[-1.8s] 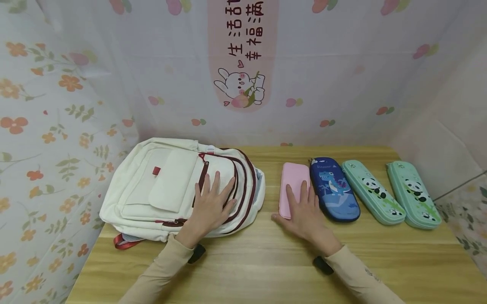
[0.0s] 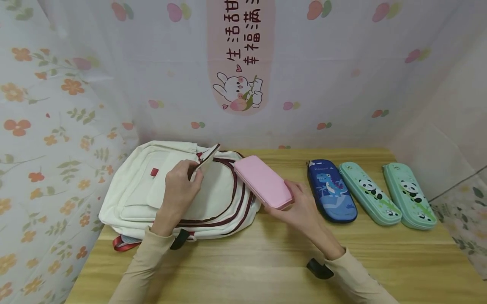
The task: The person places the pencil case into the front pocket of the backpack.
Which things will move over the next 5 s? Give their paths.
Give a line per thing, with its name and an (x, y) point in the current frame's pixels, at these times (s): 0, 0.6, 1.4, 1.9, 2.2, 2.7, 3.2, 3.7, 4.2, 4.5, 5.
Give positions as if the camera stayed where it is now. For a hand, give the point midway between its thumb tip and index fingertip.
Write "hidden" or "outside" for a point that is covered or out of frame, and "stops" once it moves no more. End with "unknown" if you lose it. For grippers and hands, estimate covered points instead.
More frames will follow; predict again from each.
pink pencil case: (263, 182) (232, 188) (207, 194) (202, 195) (201, 198) (201, 203) stops
white backpack's front pocket flap: (193, 176) (191, 176) (184, 178) (184, 178) (185, 178) (185, 179) (187, 179) (188, 180) stops
left hand: (201, 168) (192, 164) (179, 164) (178, 164) (179, 165) (179, 167) (181, 168) (184, 169) (186, 171) stops
right hand: (279, 194) (250, 196) (223, 194) (215, 195) (210, 200) (207, 204) (217, 198) (237, 188) (263, 185) (279, 185) (304, 188)

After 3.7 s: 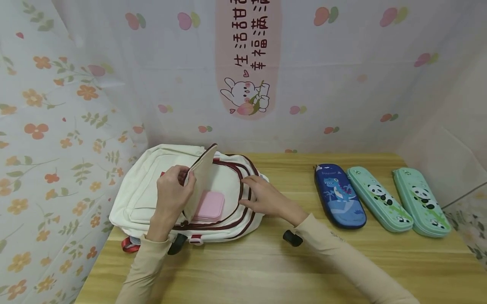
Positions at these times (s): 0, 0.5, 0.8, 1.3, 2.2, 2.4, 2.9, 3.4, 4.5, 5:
blue dinosaur pencil case: (339, 196) (339, 196) (339, 196) (339, 196) (337, 194) (337, 194) (338, 193) (330, 193) (280, 188) (252, 187)
left hand: (191, 172) (193, 174) (196, 175) (195, 175) (194, 177) (193, 176) (195, 177) (196, 177) (198, 177) (201, 176)
right hand: (244, 192) (270, 189) (285, 189) (311, 193) (347, 208) (349, 212) (353, 213) (346, 211) (300, 202) (272, 197)

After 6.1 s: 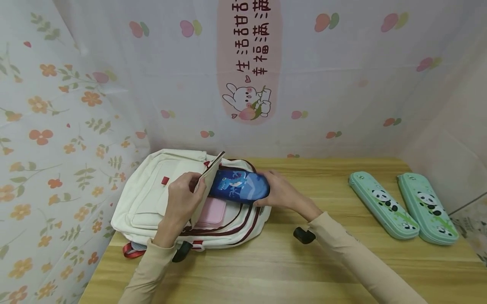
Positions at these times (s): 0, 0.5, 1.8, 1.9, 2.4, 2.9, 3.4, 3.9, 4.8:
blue dinosaur pencil case: (237, 186) (232, 183) (223, 180) (222, 180) (222, 182) stops
left hand: (204, 179) (205, 179) (209, 181) (209, 181) (208, 182) (207, 182) (210, 184) (212, 186) (207, 187)
right hand: (257, 188) (251, 183) (230, 182) (229, 181) (231, 183) (246, 177) (272, 176) (302, 178) (365, 193)

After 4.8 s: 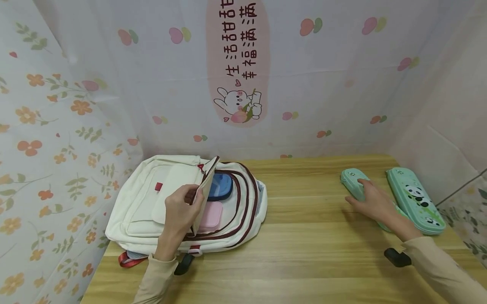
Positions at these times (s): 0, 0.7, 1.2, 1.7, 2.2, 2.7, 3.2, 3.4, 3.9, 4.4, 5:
green panda pencil case: (368, 193) (373, 198) (368, 196) (352, 190) (329, 190) (304, 192) (273, 197) (261, 200) (248, 206) (240, 205) (230, 204)
right hand: (356, 189) (391, 219) (388, 213) (373, 209) (350, 207) (327, 206) (296, 208) (286, 209) (272, 209) (265, 206) (251, 205)

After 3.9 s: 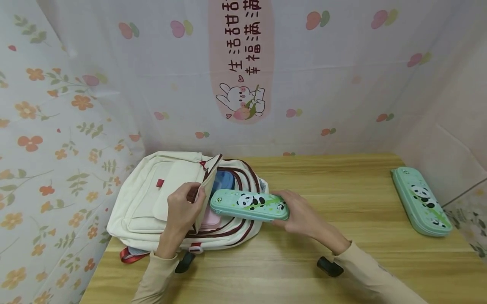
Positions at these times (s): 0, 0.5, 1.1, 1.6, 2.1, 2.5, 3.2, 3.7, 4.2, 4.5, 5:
green panda pencil case: (250, 205) (241, 204) (231, 203) (224, 203) (222, 204) (219, 203) (223, 204) stops
left hand: (203, 188) (203, 184) (209, 183) (209, 184) (209, 184) (209, 184) (210, 188) (214, 192) stops
right hand: (274, 208) (267, 204) (253, 203) (244, 204) (236, 204) (229, 206) (252, 193) (290, 184) (340, 183) (366, 186) (411, 195)

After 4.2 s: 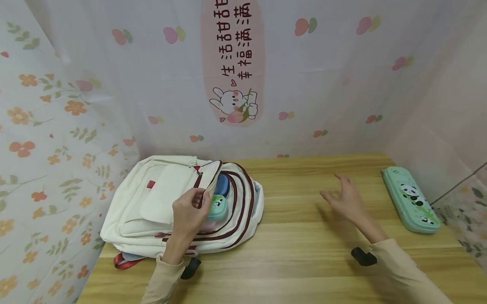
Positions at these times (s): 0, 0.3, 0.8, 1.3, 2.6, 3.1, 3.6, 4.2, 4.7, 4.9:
green panda pencil case: (411, 199) (411, 199) (411, 199) (408, 196) (389, 189) (359, 179) (332, 178) (294, 183) (263, 189) (253, 191)
right hand: (332, 183) (357, 185) (400, 194) (424, 214) (408, 211) (378, 199) (352, 196) (317, 197) (286, 200) (278, 198)

